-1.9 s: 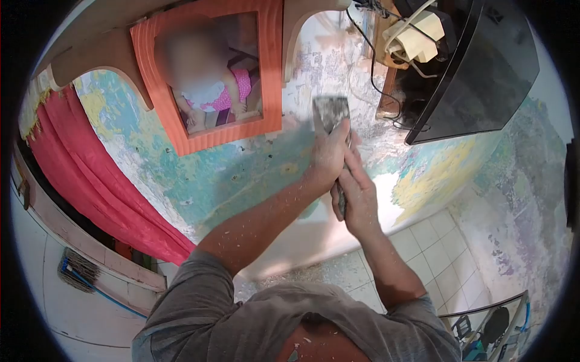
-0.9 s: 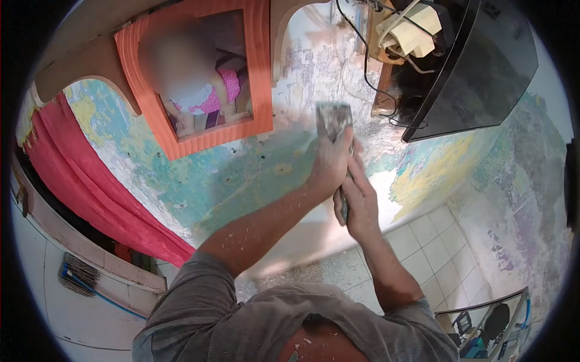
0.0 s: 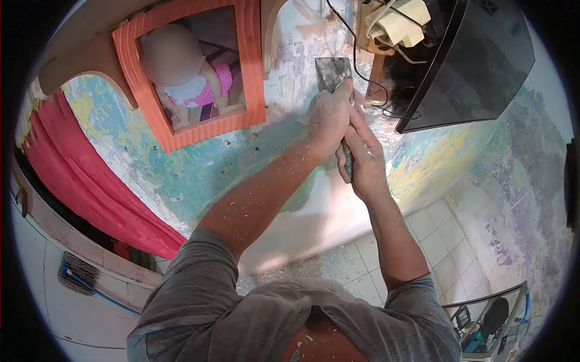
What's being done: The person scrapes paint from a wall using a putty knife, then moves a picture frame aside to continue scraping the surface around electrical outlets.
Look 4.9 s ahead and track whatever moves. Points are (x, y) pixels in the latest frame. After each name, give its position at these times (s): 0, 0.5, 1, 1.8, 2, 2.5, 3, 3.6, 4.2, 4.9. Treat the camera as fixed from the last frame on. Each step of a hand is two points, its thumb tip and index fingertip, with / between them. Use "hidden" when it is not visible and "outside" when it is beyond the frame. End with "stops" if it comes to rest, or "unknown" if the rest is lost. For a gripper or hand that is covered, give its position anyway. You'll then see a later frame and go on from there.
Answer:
metal putty knife: (339, 109) (332, 148) (319, 177) (308, 165) (306, 183) (311, 154) (317, 165) (306, 135) (303, 144) (306, 124)
left hand: (347, 84)/(356, 108) (341, 127)/(349, 145) (329, 149)/(335, 169) (322, 147)/(322, 160) (317, 157)/(321, 176) (322, 134)/(326, 160) (331, 142)/(334, 166) (315, 115)/(321, 137) (311, 118)/(321, 145) (317, 97)/(325, 123)
right hand: (347, 134)/(336, 117) (342, 175)/(338, 151) (325, 187)/(329, 162) (312, 184)/(311, 165) (314, 193)/(318, 172) (313, 174)/(315, 156) (321, 182)/(325, 160) (309, 162)/(308, 141) (312, 163)/(312, 140) (311, 145)/(311, 123)

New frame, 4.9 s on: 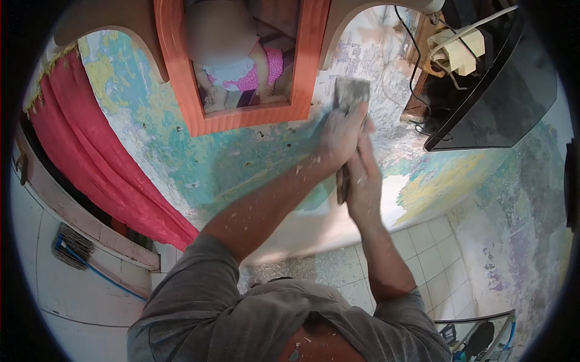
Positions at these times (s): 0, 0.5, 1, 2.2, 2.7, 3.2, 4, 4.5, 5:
metal putty knife: (348, 129) (343, 140) (336, 149) (335, 150) (343, 124) (342, 129) (350, 123) (350, 119) (338, 179)
left hand: (363, 103)/(364, 131) (360, 111)/(363, 138) (348, 119)/(355, 146) (348, 121)/(352, 145) (358, 89)/(366, 122) (351, 95)/(360, 121) (363, 91)/(372, 119) (369, 84)/(371, 109) (348, 152)/(353, 172)
right hand: (353, 152)/(352, 129) (350, 164)/(348, 139) (340, 172)/(340, 146) (342, 174)/(341, 146) (350, 150)/(348, 123) (353, 146)/(351, 115) (355, 154)/(356, 119) (360, 140)/(368, 104) (343, 203)/(341, 177)

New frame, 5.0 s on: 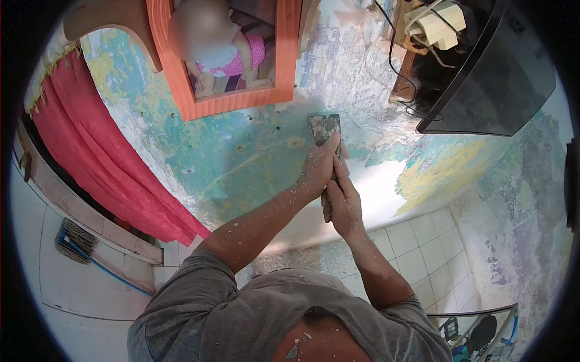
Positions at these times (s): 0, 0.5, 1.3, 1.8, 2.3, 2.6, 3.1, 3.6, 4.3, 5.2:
metal putty knife: (326, 160) (325, 144) (329, 122) (329, 117) (334, 111) (336, 87) (313, 152) (313, 158) (313, 142) (317, 137)
left hand: (335, 133)/(342, 154) (337, 115)/(344, 139) (342, 92)/(348, 117) (340, 87)/(347, 113) (344, 80)/(353, 105) (345, 58)/(354, 86) (320, 126)/(329, 150) (322, 127)/(329, 148) (322, 116)/(329, 139) (326, 111)/(336, 136)
right hand: (332, 184)/(330, 159) (331, 163)/(331, 137) (334, 142)/(335, 116) (335, 141)/(337, 115) (342, 132)/(341, 106) (341, 109)/(339, 84) (317, 173)/(318, 149) (318, 172)/(318, 145) (316, 165)/(318, 141) (323, 157)/(323, 130)

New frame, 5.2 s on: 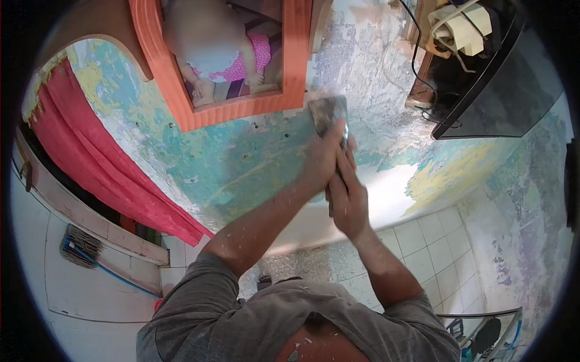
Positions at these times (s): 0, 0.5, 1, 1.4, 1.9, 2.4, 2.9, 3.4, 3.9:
metal putty knife: (330, 147) (329, 131) (328, 126) (335, 103) (310, 158) (312, 172) (313, 162) (312, 156) (312, 168)
left hand: (339, 118)/(349, 144) (341, 100)/(351, 130) (338, 93)/(350, 123) (350, 69)/(358, 99) (320, 132)/(329, 159) (321, 141)/(328, 165) (326, 139)/(331, 164) (322, 133)/(330, 156) (321, 136)/(329, 159)
right hand: (336, 169)/(336, 139) (334, 163)/(334, 132) (334, 155)/(334, 122) (340, 134)/(341, 100) (316, 184)/(315, 157) (319, 196)/(319, 168) (317, 188)/(319, 159) (318, 180)/(320, 155) (314, 178)/(317, 152)

